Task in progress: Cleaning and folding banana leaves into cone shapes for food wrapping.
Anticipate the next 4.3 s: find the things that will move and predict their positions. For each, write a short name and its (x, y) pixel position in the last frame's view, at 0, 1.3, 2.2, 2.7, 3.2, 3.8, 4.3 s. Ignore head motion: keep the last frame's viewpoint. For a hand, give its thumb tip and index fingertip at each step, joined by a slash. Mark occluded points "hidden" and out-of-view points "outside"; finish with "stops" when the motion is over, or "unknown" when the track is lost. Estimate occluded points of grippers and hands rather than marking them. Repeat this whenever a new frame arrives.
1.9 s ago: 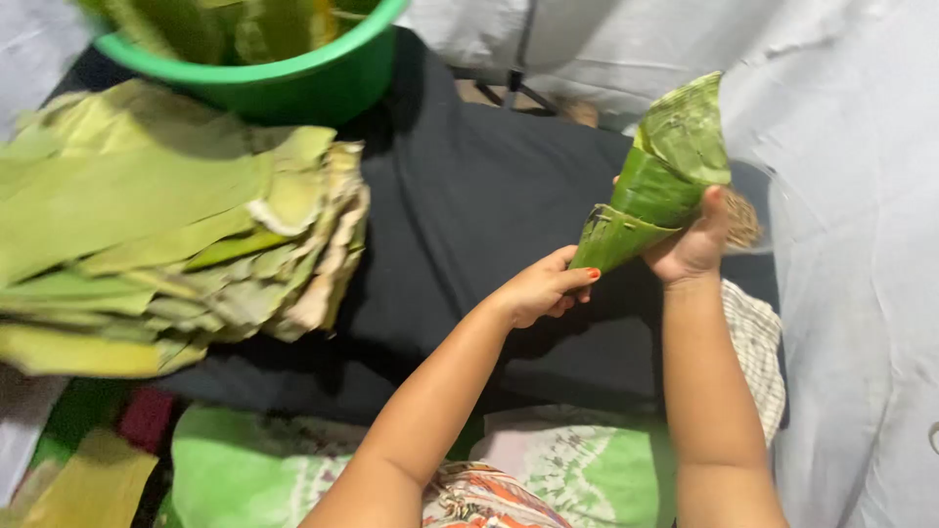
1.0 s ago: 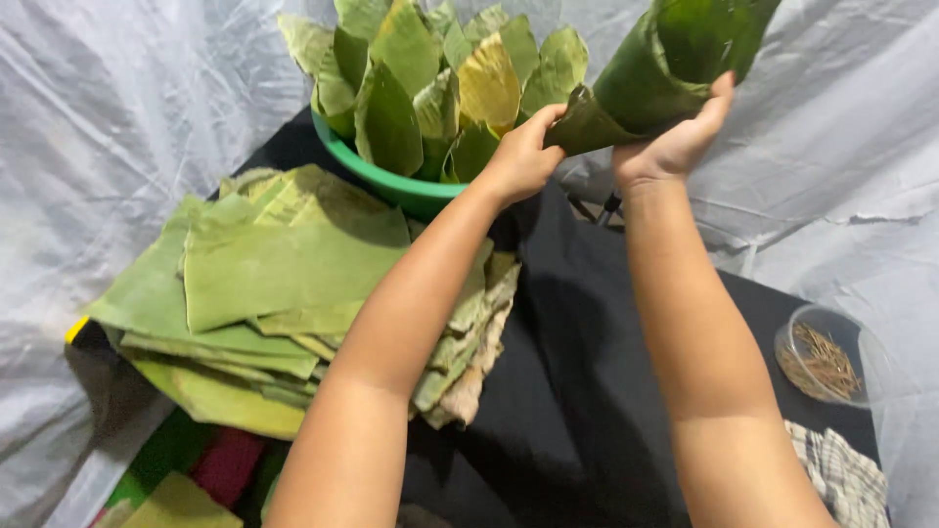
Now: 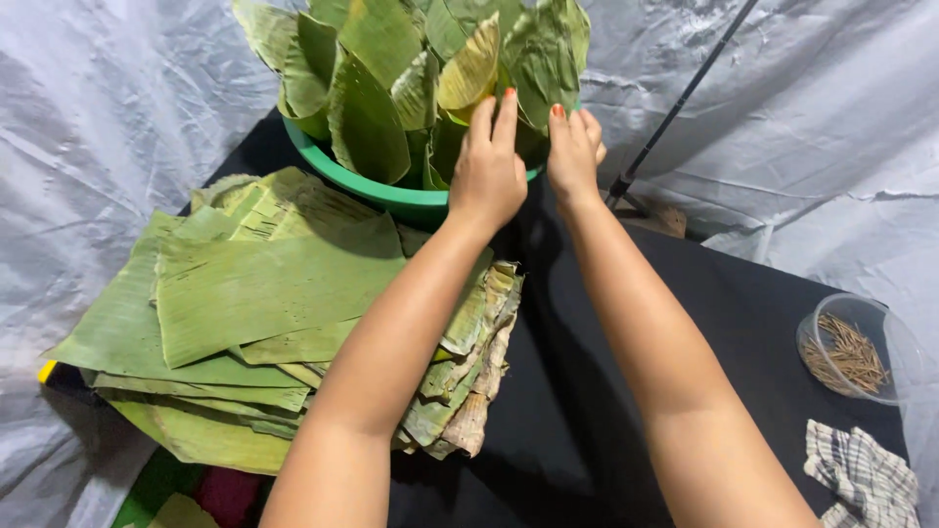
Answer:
rolled banana leaf cone: (546, 81) (497, 145) stops
rectangular banana leaf piece: (282, 287) (303, 260) (295, 262) (354, 262) (628, 342) (646, 357) (651, 355)
white checkered cloth: (863, 475) (863, 475) (863, 475) (863, 475) (863, 475) (863, 475) (826, 468)
left hand: (510, 153)/(505, 89) (213, 324)/(163, 309) (196, 317)/(189, 329) (200, 311)/(193, 310) (532, 359)/(536, 340) (569, 372)/(577, 360) (574, 372)/(575, 363)
right hand: (558, 113)/(561, 110) (377, 298)/(378, 273) (395, 291)/(395, 281) (490, 295)/(486, 279) (744, 415)/(748, 405) (763, 432)/(771, 417) (822, 470)/(828, 452)

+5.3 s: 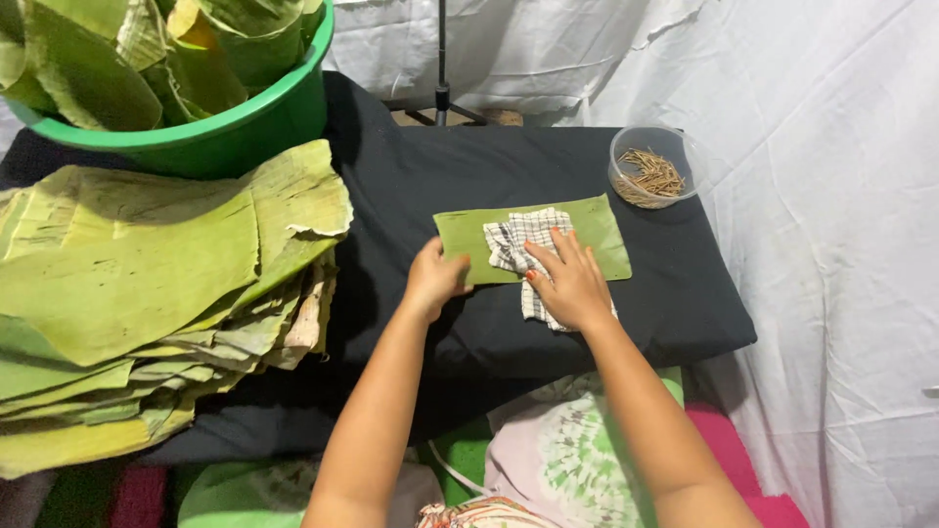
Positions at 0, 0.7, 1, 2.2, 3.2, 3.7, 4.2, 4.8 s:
white checkered cloth: (540, 261) (524, 231) (566, 235) (550, 238) (511, 251) (592, 245) (528, 256) (539, 262)
left hand: (468, 253)/(458, 237) (461, 261)/(429, 212) (459, 261)/(443, 222) (462, 265)/(457, 232) (461, 266)/(455, 236) (457, 265)/(451, 232) (454, 265)/(450, 234) (480, 271)/(468, 234)
right hand: (528, 273)/(527, 245) (508, 243)/(509, 210) (549, 244)/(552, 212) (524, 243)/(538, 204) (487, 255)/(493, 215) (570, 242)/(573, 213) (539, 228)/(543, 207) (618, 270)/(615, 251)

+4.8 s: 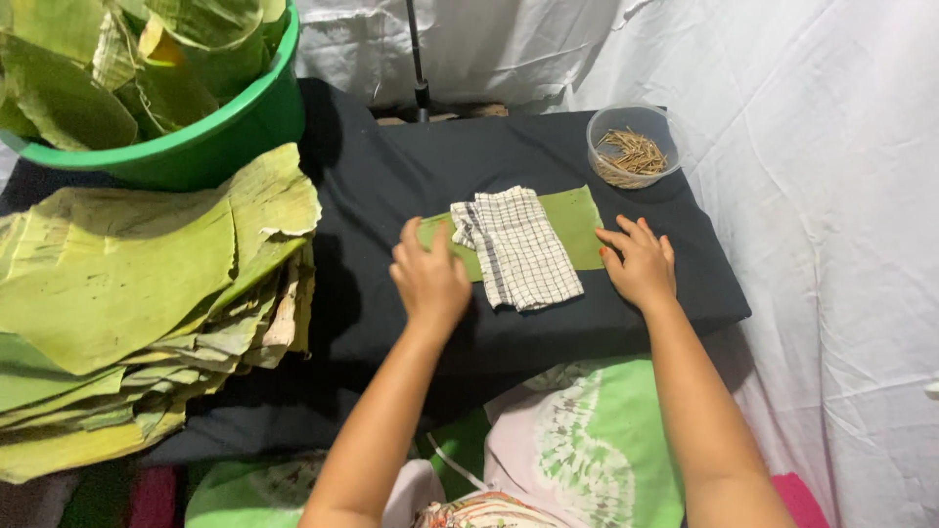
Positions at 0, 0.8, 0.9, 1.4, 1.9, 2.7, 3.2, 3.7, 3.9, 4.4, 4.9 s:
white checkered cloth: (516, 248) (423, 222) (418, 223) (525, 235) (450, 218) (536, 230) (480, 229) (439, 221) (497, 244) (493, 237) (429, 220)
left hand: (459, 261)/(444, 225) (476, 249)/(467, 221) (459, 242)/(457, 226) (579, 259)/(568, 217) (492, 236)/(486, 210) (572, 269)/(564, 226) (524, 257)/(509, 216) (462, 226)/(452, 219) (541, 243)/(523, 208) (546, 262)/(538, 228) (461, 237)/(456, 217)

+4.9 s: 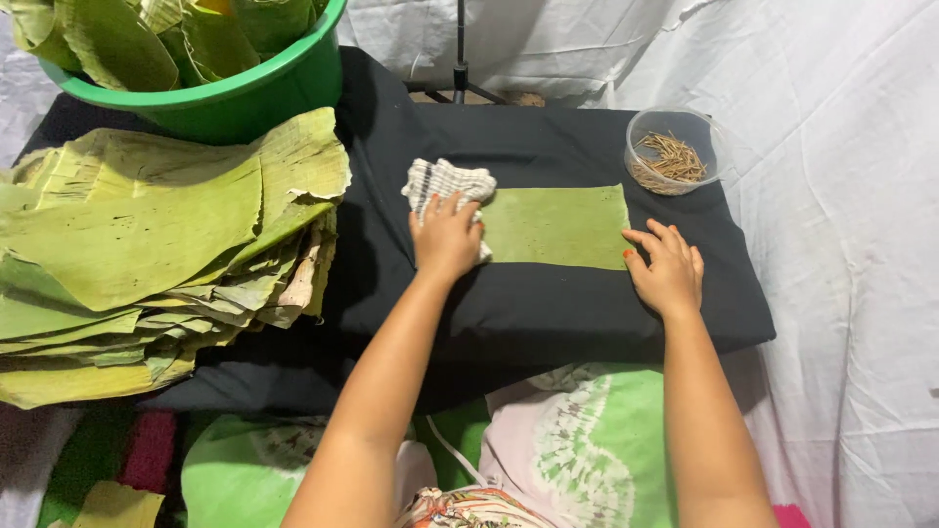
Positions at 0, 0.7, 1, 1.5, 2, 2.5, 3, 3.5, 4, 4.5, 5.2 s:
rectangular banana leaf piece: (536, 226) (534, 231) (537, 229) (542, 217) (552, 229) (527, 219) (527, 217) (533, 218) (536, 215) (537, 209) (536, 206)
white checkered cloth: (448, 205) (386, 218) (384, 212) (384, 212) (384, 212) (384, 212) (379, 210) (411, 182) (486, 218) (445, 195) (527, 203)
left hand: (478, 226)/(475, 205) (439, 270)/(452, 235) (448, 264)/(451, 251) (446, 246)/(447, 240) (438, 207)/(440, 203) (434, 170)/(430, 175) (433, 207)/(409, 186) (416, 181)/(404, 180) (547, 253)/(530, 213) (517, 222)/(494, 183) (572, 223)/(573, 185)
right hand: (627, 254)/(627, 233) (626, 258)/(627, 236) (635, 252)/(636, 234) (644, 256)/(641, 235) (673, 209)/(674, 206) (627, 189)/(632, 178) (622, 229)/(618, 215) (622, 231)/(615, 225) stops

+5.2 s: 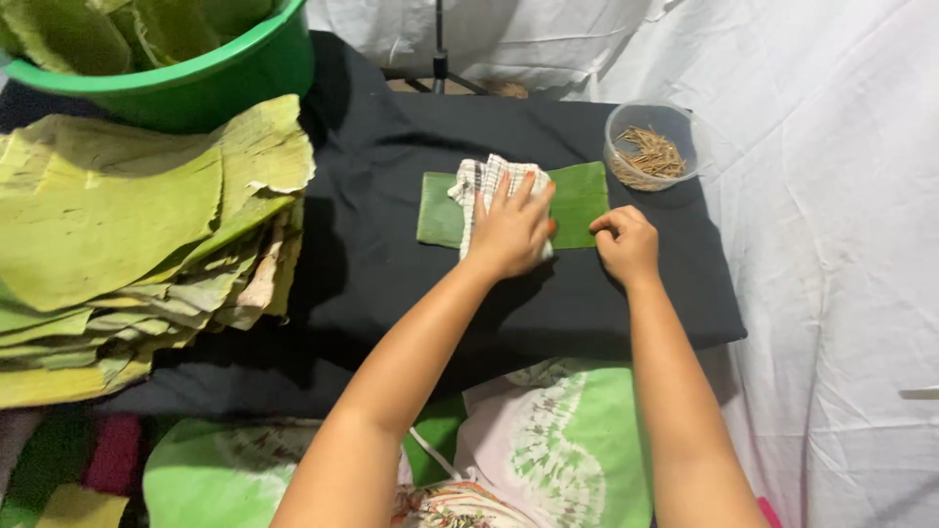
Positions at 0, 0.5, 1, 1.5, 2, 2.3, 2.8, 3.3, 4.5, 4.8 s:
rectangular banana leaf piece: (514, 207) (512, 212) (515, 215) (513, 213) (514, 216) (514, 213) (514, 214) (516, 217) (517, 220) (517, 226)
white checkered cloth: (502, 205) (471, 201) (428, 169) (507, 212) (433, 202) (413, 158) (483, 215) (415, 197) (496, 225) (529, 218)
left hand: (549, 225)/(550, 186) (522, 229)/(510, 188) (426, 164)/(424, 146) (552, 246)/(548, 203) (475, 220)/(468, 186) (414, 161)/(412, 144) (530, 243)/(526, 204) (448, 218)/(448, 197) (435, 235)/(431, 206) (430, 232)/(429, 204)
right hand: (604, 228)/(596, 224) (601, 232)/(591, 229) (603, 235)/(593, 229) (603, 233)/(593, 228) (604, 234)/(593, 229) (604, 233)/(594, 227) (602, 233)/(592, 229) (605, 234)/(595, 228) (455, 243)/(465, 202) (494, 234)/(499, 201)

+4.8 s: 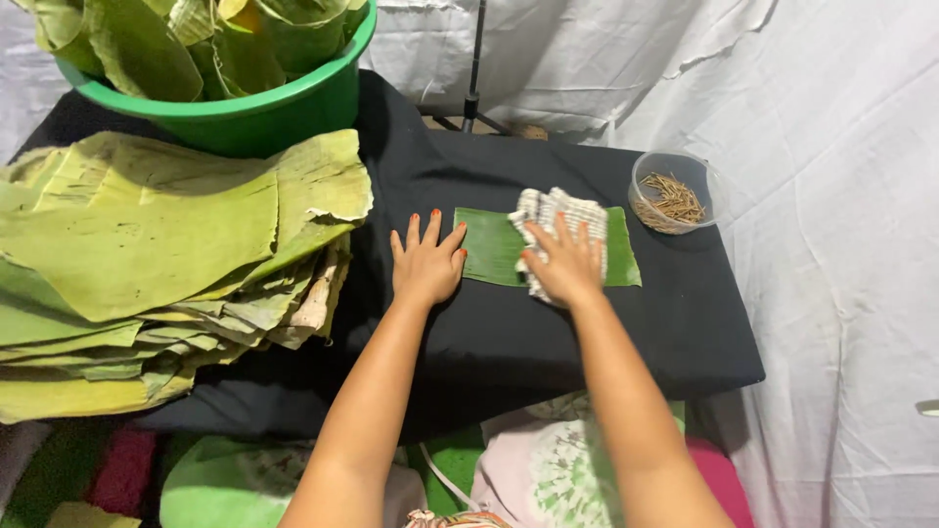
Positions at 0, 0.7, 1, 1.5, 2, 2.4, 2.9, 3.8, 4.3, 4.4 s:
white checkered cloth: (560, 241) (536, 244) (544, 239) (606, 235) (519, 251) (579, 230) (594, 240) (602, 238) (522, 247) (550, 242)
right hand: (523, 255)/(528, 224) (514, 247)/(506, 222) (518, 252)/(507, 226) (603, 234)/(585, 218) (487, 265)/(482, 235) (547, 232)/(548, 205) (577, 221)/(584, 220) (585, 234)/(583, 223) (485, 261)/(488, 225) (515, 254)/(520, 218)

